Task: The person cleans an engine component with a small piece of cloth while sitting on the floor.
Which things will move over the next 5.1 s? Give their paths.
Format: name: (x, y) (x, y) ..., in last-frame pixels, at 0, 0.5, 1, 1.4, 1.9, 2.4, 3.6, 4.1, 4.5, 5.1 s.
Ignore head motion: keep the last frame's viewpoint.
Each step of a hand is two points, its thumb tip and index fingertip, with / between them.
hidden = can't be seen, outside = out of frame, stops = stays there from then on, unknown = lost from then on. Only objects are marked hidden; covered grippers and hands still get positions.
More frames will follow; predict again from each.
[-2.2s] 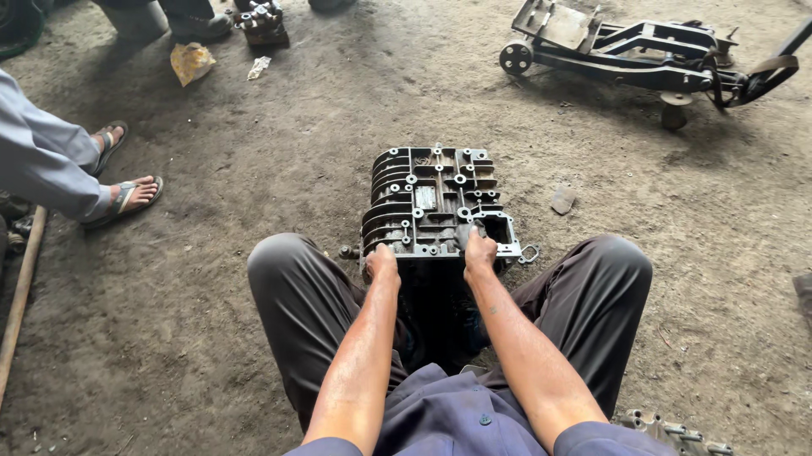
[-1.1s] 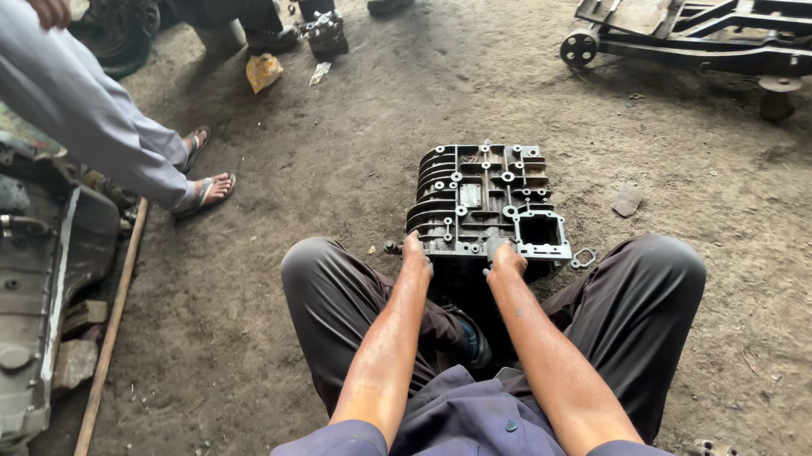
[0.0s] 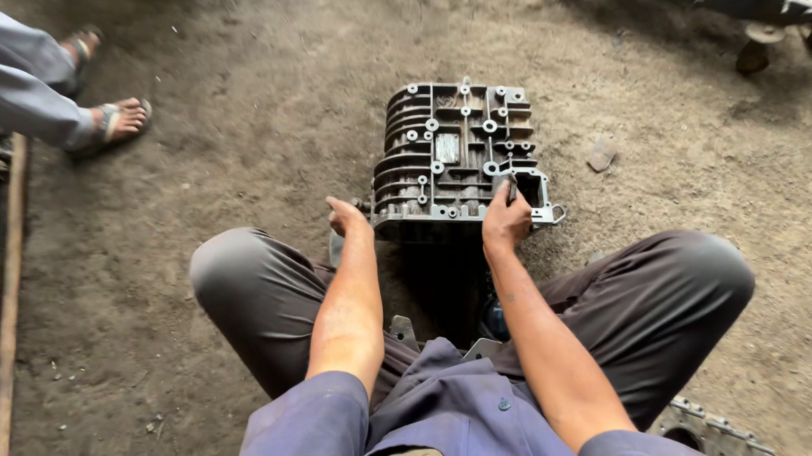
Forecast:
ribbed metal engine casing: (457, 162) (490, 84) (477, 155) (513, 150) (537, 160) (535, 162) (491, 155) (472, 154) (480, 150) (509, 141)
small grey cloth: (507, 187) (526, 101) (518, 161) (572, 203) (592, 221) (579, 190) (573, 189) (551, 180) (567, 192) (564, 226)
left hand: (328, 198)/(347, 209) (348, 120)/(368, 122) (359, 181)/(369, 182) (461, 89)/(445, 86) (511, 117)/(489, 104) (506, 111)/(498, 102) (448, 134)/(451, 152) (424, 135)/(430, 152) (439, 125)/(433, 138) (504, 100)/(496, 121)
right hand: (503, 184)/(500, 192) (499, 102)/(512, 92) (495, 160)/(504, 153) (571, 191)/(571, 207) (600, 206)/(579, 221) (585, 185)/(559, 200) (586, 175)/(574, 187) (562, 168)/(545, 189) (579, 184)/(562, 202) (576, 224)/(558, 231)

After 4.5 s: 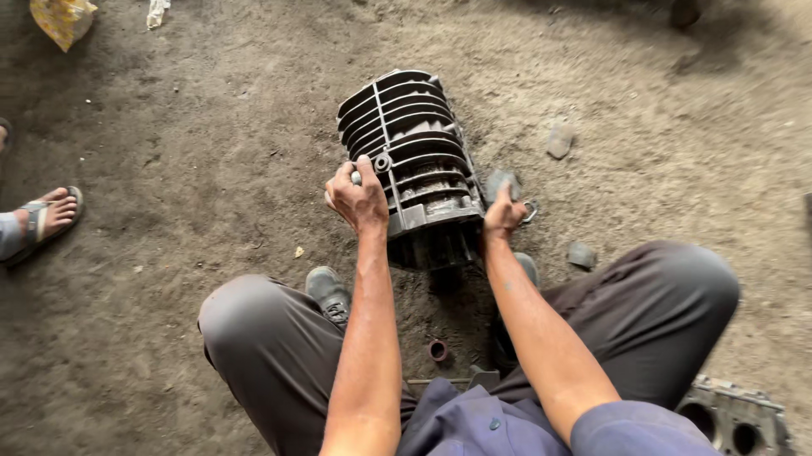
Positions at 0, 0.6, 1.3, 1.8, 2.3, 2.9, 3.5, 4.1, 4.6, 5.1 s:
ribbed metal engine casing: (410, 167) (436, 150) (447, 147) (430, 164) (428, 148) (422, 142) (424, 142) (423, 145) (425, 142) (430, 137)
small grey cloth: (502, 185) (509, 215) (518, 216) (501, 191) (439, 192) (454, 205) (453, 201) (457, 206) (455, 208) (454, 192)
left hand: (362, 156)/(360, 168) (418, 118)/(416, 140) (453, 124)/(443, 147) (427, 137)/(410, 159) (433, 131)/(416, 145) stops
right hand: (510, 176)/(501, 195) (519, 211)/(505, 220) (523, 207)/(512, 220) (501, 188)/(505, 183) (466, 207)/(446, 182) (468, 215)/(449, 199) (472, 206)/(452, 196) (471, 220)/(450, 203) (471, 216)/(450, 199) (472, 214)/(451, 189)

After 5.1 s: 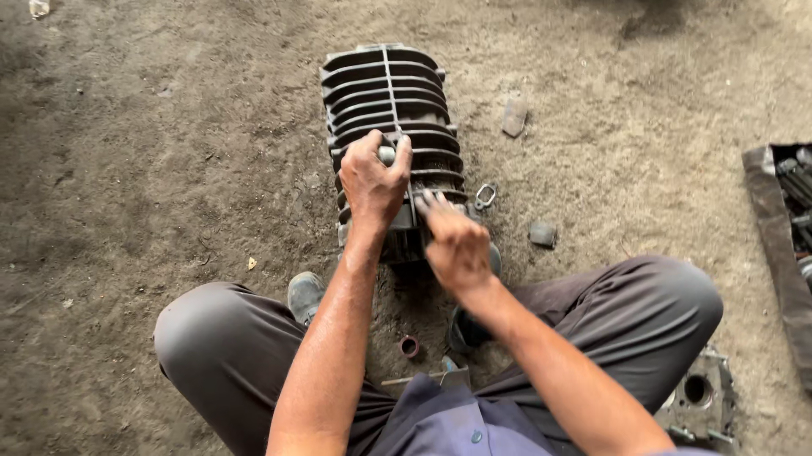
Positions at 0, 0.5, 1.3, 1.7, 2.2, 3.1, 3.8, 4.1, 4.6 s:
ribbed metal engine casing: (396, 149) (400, 149) (397, 152) (396, 161) (406, 167) stops
small grey cloth: (428, 206) (434, 222) (430, 221) (433, 212) (441, 225) (441, 218) (438, 207) stops
left hand: (405, 141)/(387, 162) (396, 140)/(384, 166) (394, 137)/(383, 163) (406, 145)/(385, 149) (414, 144)/(396, 163) (417, 143)/(401, 161) stops
right hand: (449, 230)/(424, 204) (451, 242)/(424, 218) (447, 241)/(423, 215) (446, 249)/(430, 216) (461, 243)/(433, 220) (463, 239)/(435, 212) (462, 229)/(436, 205) stops

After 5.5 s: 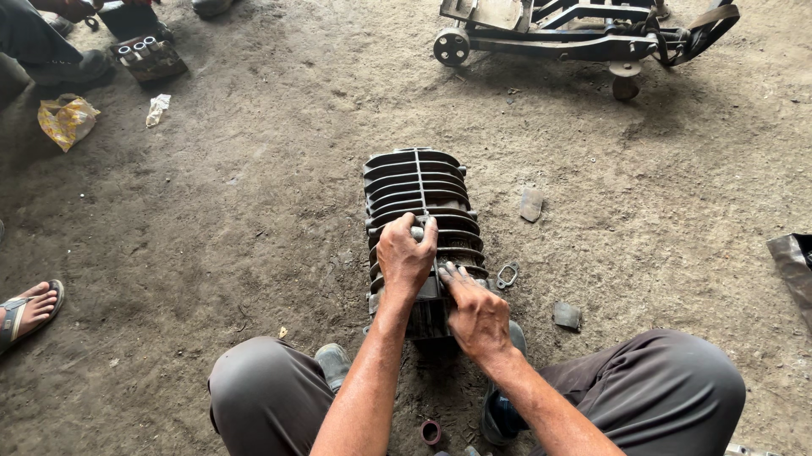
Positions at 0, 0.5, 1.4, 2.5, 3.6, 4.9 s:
left hand: (432, 220)/(419, 236) (432, 220)/(420, 234) (428, 222)/(419, 241) (451, 223)/(431, 230) (433, 218)/(429, 236) (429, 220)/(428, 244)

